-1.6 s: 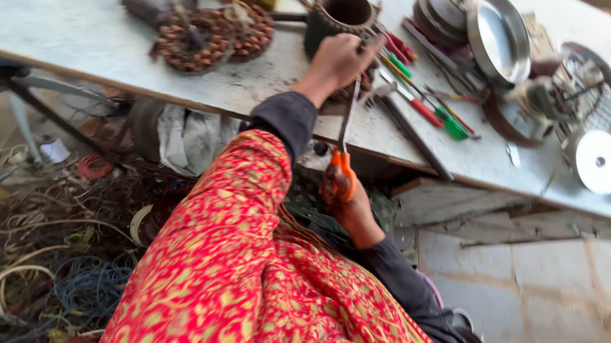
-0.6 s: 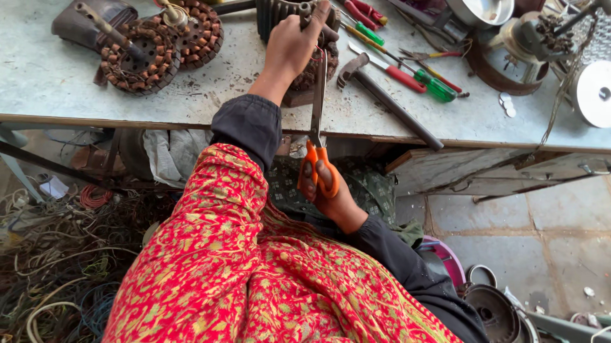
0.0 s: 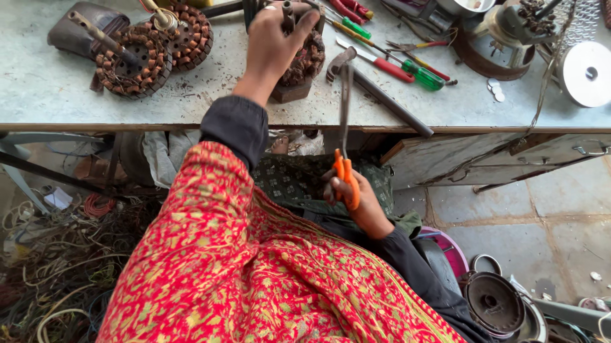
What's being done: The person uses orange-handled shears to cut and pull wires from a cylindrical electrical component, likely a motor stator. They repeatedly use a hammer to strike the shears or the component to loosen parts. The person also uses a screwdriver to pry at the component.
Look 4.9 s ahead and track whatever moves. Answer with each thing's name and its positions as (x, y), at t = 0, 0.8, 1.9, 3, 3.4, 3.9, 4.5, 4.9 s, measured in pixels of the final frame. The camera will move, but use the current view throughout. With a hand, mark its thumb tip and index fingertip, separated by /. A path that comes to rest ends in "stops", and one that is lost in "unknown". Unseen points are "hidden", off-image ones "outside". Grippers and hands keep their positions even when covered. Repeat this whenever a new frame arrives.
orange-handled shears: (343, 152) (340, 159) (328, 149) (321, 151) (327, 143) (324, 135) (349, 132) (329, 140)
left hand: (309, 25)/(302, 18) (300, 45)/(287, 14) (288, 65)/(284, 37) (298, 75)/(281, 34) (303, 73)/(285, 38) (299, 27)/(306, 26) (309, 32)/(302, 43) (306, 27)/(298, 45)
right hand: (335, 181)/(328, 178) (349, 182)/(329, 187) (345, 172)/(328, 186) (328, 177)/(317, 182) (352, 158)/(326, 177) (352, 146)/(323, 172) (365, 144)/(353, 169) (330, 174)/(328, 177)

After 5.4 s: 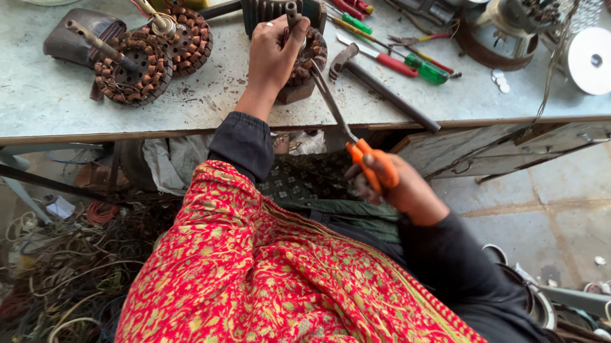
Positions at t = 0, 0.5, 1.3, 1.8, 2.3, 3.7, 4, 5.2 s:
orange-handled shears: (349, 136) (330, 141) (349, 135) (329, 153) (333, 131) (325, 140) (295, 150) (232, 124)
dark copper-wound stator with shaft: (306, 54) (307, 58) (308, 58) (309, 61) (309, 57) (311, 55) (307, 66) (288, 63)
left hand: (306, 27)/(297, 45) (305, 29)/(297, 43) (306, 30)/(292, 50) (311, 32)/(303, 41) (306, 31)/(297, 53) (295, 28)/(310, 14) (290, 204)/(289, 154) (196, 135)/(202, 124)
right hand: (369, 158)/(354, 175) (322, 177)/(334, 177) (381, 149)/(357, 165) (329, 180)/(328, 187) (366, 148)/(331, 171) (332, 162)/(311, 175) (293, 176)/(272, 175) (307, 90)/(303, 64)

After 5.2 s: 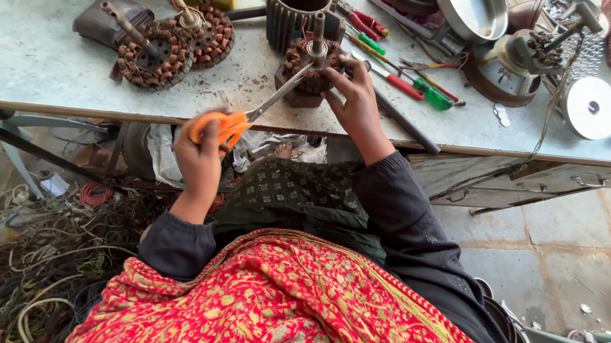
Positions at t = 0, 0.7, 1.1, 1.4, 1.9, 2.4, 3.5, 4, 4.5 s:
orange-handled shears: (252, 115) (256, 111) (259, 111) (255, 108) (245, 94) (242, 100) (246, 106) (248, 105) (252, 104)
claw hammer: (393, 111) (393, 111) (393, 111) (393, 111) (379, 102) (374, 114) (362, 89) (378, 77) (392, 86)
left hand: (217, 120)/(223, 111) (231, 118)/(231, 112) (232, 114)/(237, 108) (224, 104)/(231, 107) (196, 89)/(200, 90) (207, 93)/(205, 92) (205, 95)/(209, 107) (207, 98)/(210, 109) (209, 97)/(209, 109)
right hand: (325, 95)/(326, 69) (327, 92)/(327, 70) (326, 93)/(327, 67) (343, 116)/(363, 79) (396, 131)/(403, 118) (375, 151)/(383, 128) (379, 138)/(388, 102) (382, 139)/(395, 108) (380, 136)/(392, 100)

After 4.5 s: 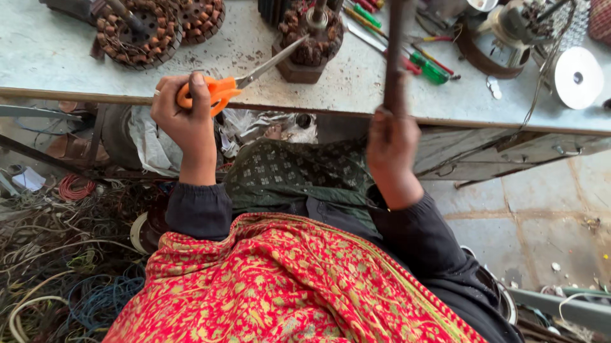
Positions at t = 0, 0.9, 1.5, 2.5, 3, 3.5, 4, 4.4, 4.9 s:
orange-handled shears: (242, 83) (243, 81) (240, 87) (242, 84) (242, 80) (241, 84) (242, 91) (243, 96) (259, 107)
claw hammer: (395, 55) (384, 76) (330, 68) (332, 64) (337, 57) (337, 56) (331, 69) (390, 84) (378, 83)
left hand: (196, 75)/(196, 88) (197, 77)/(194, 96) (198, 78)/(193, 98) (201, 73)/(175, 67) (203, 74)/(187, 71) (227, 88)/(212, 93) (210, 80)/(203, 84) (252, 109)/(235, 95) (247, 118)/(249, 109)
right hand: (376, 111)/(388, 73) (363, 111)/(366, 89) (341, 116)/(344, 79) (352, 105)/(351, 67) (356, 106)/(358, 73) (357, 102)/(358, 69) (349, 113)/(348, 83) (390, 121)/(399, 95) (389, 110)/(390, 87)

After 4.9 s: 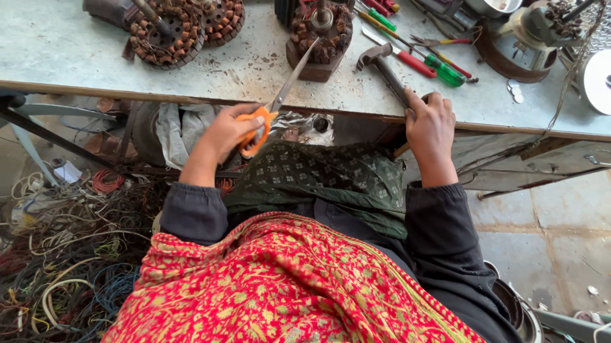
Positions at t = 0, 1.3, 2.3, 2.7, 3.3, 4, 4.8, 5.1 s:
orange-handled shears: (275, 107) (322, 118) (348, 122) (328, 131) (341, 117) (336, 122) (332, 117) (337, 112)
claw hammer: (394, 84) (404, 97) stops
dark copper-wound stator with shaft: (320, 31) (320, 31) (331, 41) (328, 39) (330, 39) (329, 40) (332, 42) (333, 43)
left hand: (262, 117)/(266, 108) (329, 154)/(317, 119) (341, 14)/(321, 17) (334, 13)/(328, 16) (339, 16)/(326, 16) (338, 14)/(330, 18) stops
right hand: (406, 112)/(407, 88) (334, 150)/(320, 146) (357, 152)/(347, 153) (325, 163)/(322, 159) (355, 134)/(336, 154) (338, 146)/(333, 153) (353, 138)/(333, 153) (368, 121)/(335, 150)

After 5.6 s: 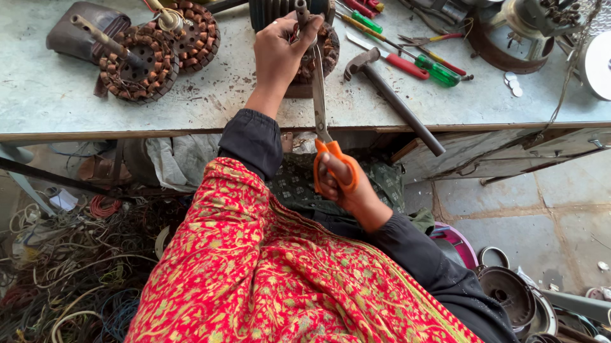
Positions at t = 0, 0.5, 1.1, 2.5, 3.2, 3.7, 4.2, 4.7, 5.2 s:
orange-handled shears: (323, 133) (334, 130) (333, 123) (339, 133) (338, 135) (345, 169) (404, 166) (387, 171) (372, 179)
dark copper-wound stator with shaft: (316, 53) (323, 47) (316, 51) (323, 59) (323, 58) (322, 62) (322, 61) (307, 58) (306, 61)
left hand: (318, 27)/(311, 35) (332, 25)/(311, 23) (323, 29)/(297, 18) (325, 38)/(317, 38) (324, 40)/(313, 47) (319, 39)/(313, 41) (324, 39)/(312, 26) (309, 30)/(313, 20) (314, 79)/(290, 28)
right hand: (324, 153)/(322, 168) (356, 138)/(338, 163) (362, 128)/(334, 156) (348, 153)/(333, 159) (353, 159)/(342, 172) (340, 200)/(338, 195) (397, 203)/(393, 191) (383, 207)/(382, 195) (371, 213)/(376, 204)

